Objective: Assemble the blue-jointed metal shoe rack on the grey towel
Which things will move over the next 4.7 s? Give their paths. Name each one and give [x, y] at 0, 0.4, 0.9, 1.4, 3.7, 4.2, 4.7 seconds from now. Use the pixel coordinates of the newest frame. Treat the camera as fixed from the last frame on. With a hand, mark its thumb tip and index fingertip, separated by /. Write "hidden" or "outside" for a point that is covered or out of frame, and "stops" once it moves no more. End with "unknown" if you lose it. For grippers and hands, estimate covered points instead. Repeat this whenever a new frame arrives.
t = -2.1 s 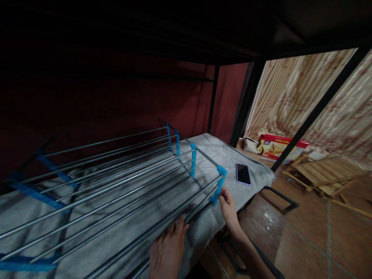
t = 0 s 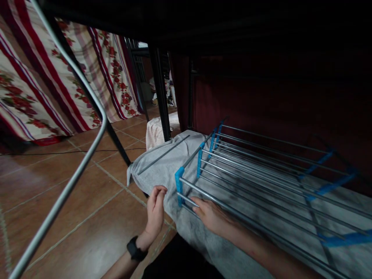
metal shoe rack with blue joints: [259, 186] [255, 182] [254, 180] [255, 181] [250, 178] [254, 178] [254, 181]
left hand: [164, 190]/[169, 193] [173, 174]/[183, 189] [174, 177]/[183, 188] [176, 178]/[184, 190] [183, 183]/[184, 192] [180, 179]/[185, 188] [180, 178]/[187, 186]
right hand: [195, 208]/[188, 203] [190, 205]/[185, 201] [189, 201]/[189, 204] [193, 202]/[190, 205] unknown

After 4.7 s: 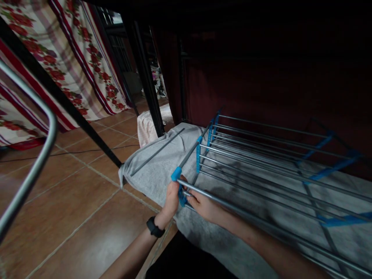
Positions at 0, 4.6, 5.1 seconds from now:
metal shoe rack with blue joints: [259, 178] [261, 171] [261, 171]
right hand: [187, 197]/[181, 191] outside outside

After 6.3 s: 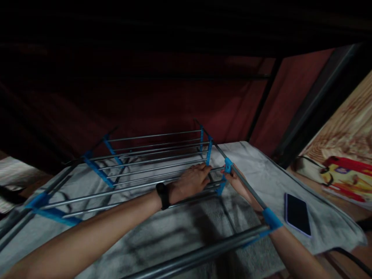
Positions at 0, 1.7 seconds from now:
left hand: [209, 180]/[213, 172] [239, 206]/[239, 203]

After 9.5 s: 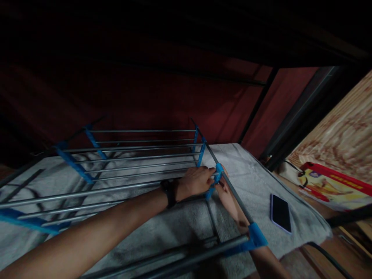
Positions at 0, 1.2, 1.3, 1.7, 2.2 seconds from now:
metal shoe rack with blue joints: [144, 183] [136, 195] [134, 196] stops
left hand: [213, 180]/[216, 174] [16, 193]/[28, 196] [13, 196]/[24, 199] unknown
right hand: [215, 182]/[215, 169] [125, 201]/[113, 198] [115, 204]/[103, 203] [69, 213]/[66, 212] [69, 215]/[77, 214]

